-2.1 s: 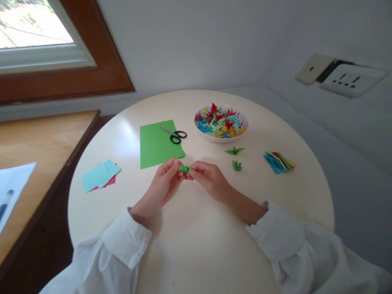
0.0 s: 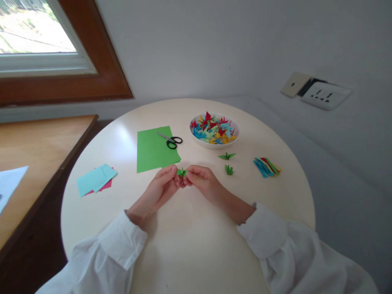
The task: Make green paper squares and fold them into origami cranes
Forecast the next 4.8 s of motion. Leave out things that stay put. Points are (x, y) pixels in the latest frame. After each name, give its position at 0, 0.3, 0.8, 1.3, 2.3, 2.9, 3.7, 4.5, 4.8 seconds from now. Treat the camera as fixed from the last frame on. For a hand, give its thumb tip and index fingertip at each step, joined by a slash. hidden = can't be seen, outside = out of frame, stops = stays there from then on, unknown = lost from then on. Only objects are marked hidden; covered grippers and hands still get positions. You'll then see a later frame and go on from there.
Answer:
green origami crane: (181, 173) (182, 173) (184, 173) (206, 164) (236, 163) (236, 164) hidden (234, 167) (234, 167)
left hand: (179, 167)/(179, 177) (177, 168)/(180, 176) (178, 170)/(181, 179) (176, 168)/(175, 178) (172, 164)/(169, 169) (170, 163)/(166, 169) (151, 156)/(151, 161) (148, 157)/(149, 159) (148, 157)/(149, 160)
right hand: (184, 174)/(185, 182) (185, 175)/(185, 182) (187, 173)/(189, 183) (205, 166)/(207, 172) (245, 163)/(240, 165) (247, 160)/(245, 164) (219, 163)/(217, 164) (162, 168)/(165, 153) (163, 166)/(166, 155)

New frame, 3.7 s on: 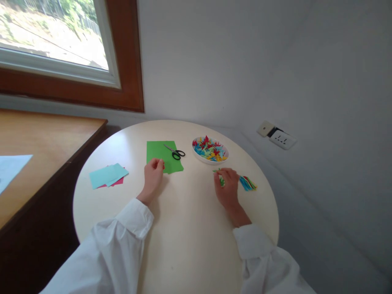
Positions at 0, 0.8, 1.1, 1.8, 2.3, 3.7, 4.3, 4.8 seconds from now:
narrow green paper strip: (175, 163) (175, 163) (173, 161) (174, 162) (173, 160) (164, 172) (168, 172) (170, 172)
left hand: (164, 161)/(164, 165) (158, 162)/(160, 164) (158, 163)/(160, 164) (159, 163)/(161, 165) (158, 163)/(161, 163) (159, 161)/(167, 158) (159, 162)/(162, 154) (157, 161)/(158, 151)
right hand: (216, 173)/(214, 175) (167, 173)/(171, 162) (169, 172)/(172, 163) (178, 171)/(175, 160) (183, 161)/(179, 158) (177, 191)/(168, 190) (188, 190)/(182, 191) (194, 187)/(188, 187)

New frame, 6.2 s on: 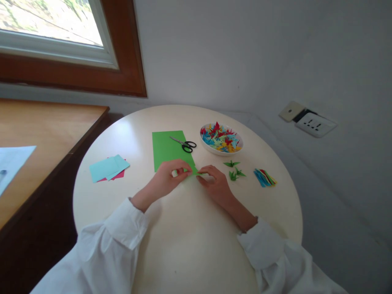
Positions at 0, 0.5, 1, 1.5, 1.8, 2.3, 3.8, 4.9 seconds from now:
narrow green paper strip: (186, 170) (195, 170) (201, 168) (202, 166) (201, 164) (199, 164) stops
left hand: (189, 172)/(192, 174) (179, 170)/(180, 167) (179, 179)/(180, 182) (178, 180)/(177, 185) (177, 179)/(177, 185) (176, 179)/(175, 184) (195, 214)/(195, 194) (193, 219)/(193, 196)
right hand: (199, 176)/(197, 175) (208, 174)/(202, 172) (195, 184)/(189, 180) (192, 180)/(191, 182) (188, 176)/(188, 179) (188, 174)/(190, 181) (188, 173)/(189, 176) (190, 172)/(188, 172)

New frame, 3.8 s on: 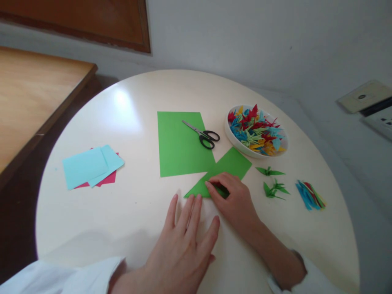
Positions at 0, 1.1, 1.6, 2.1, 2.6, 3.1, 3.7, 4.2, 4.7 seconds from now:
left hand: (217, 251)/(216, 216) (214, 257)/(214, 219) (215, 258)/(214, 220) (216, 258)/(213, 220) (214, 257)/(213, 220) (210, 236)/(205, 203) (212, 227)/(204, 199) (211, 222)/(211, 198) (214, 217)/(220, 199)
right hand: (208, 182)/(208, 186) (210, 181)/(208, 180) (211, 182)/(208, 184) (211, 182)/(208, 185) (210, 182)/(207, 184) (210, 182)/(207, 185) (210, 182)/(207, 185) (214, 178)/(211, 177) (223, 172)/(218, 169)

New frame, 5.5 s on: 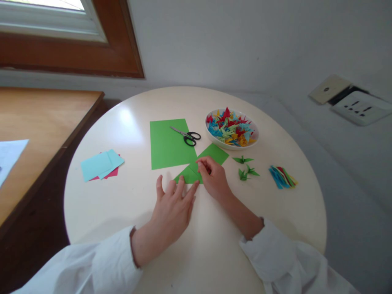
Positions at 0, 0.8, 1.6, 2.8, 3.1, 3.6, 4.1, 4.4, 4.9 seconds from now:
narrow green paper strip: (200, 164) (201, 164) (201, 163) (202, 163) (198, 163) (191, 170) (190, 162) (187, 160) (180, 180)
left hand: (191, 197)/(198, 182) (183, 198)/(185, 183) (171, 200)/(173, 184) (182, 183)/(185, 169) (181, 183)/(182, 166) (180, 183)/(176, 163) (189, 181)/(181, 185) (185, 175)/(182, 173) (181, 188)/(188, 185)
right hand: (199, 163)/(196, 164) (192, 174)/(191, 168) (192, 173)/(191, 169) (204, 166)/(202, 156) (201, 171)/(204, 155) (201, 171)/(198, 160) (206, 164)/(213, 151) (202, 164)/(199, 164) (198, 184)/(194, 186)

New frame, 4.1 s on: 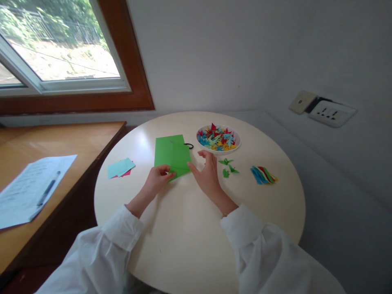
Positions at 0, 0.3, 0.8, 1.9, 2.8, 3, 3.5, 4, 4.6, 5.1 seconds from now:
narrow green paper strip: (179, 161) (177, 160) (174, 176) (184, 165) stops
left hand: (178, 174)/(173, 178) (175, 170)/(174, 170) (174, 182)/(180, 181) (178, 182)/(173, 186) (178, 182)/(173, 187) (177, 183)/(173, 186) (178, 183)/(173, 186) (176, 181)/(183, 178) (176, 184)/(186, 186) (183, 191)/(190, 186)
right hand: (191, 162)/(196, 153) (188, 162)/(188, 164) (188, 181)/(185, 182) (190, 180)/(195, 184) (191, 182)/(195, 184) (191, 181)/(195, 184) (190, 181)/(195, 184) (190, 181)/(195, 183) (193, 178)/(195, 181) (193, 177)/(194, 181)

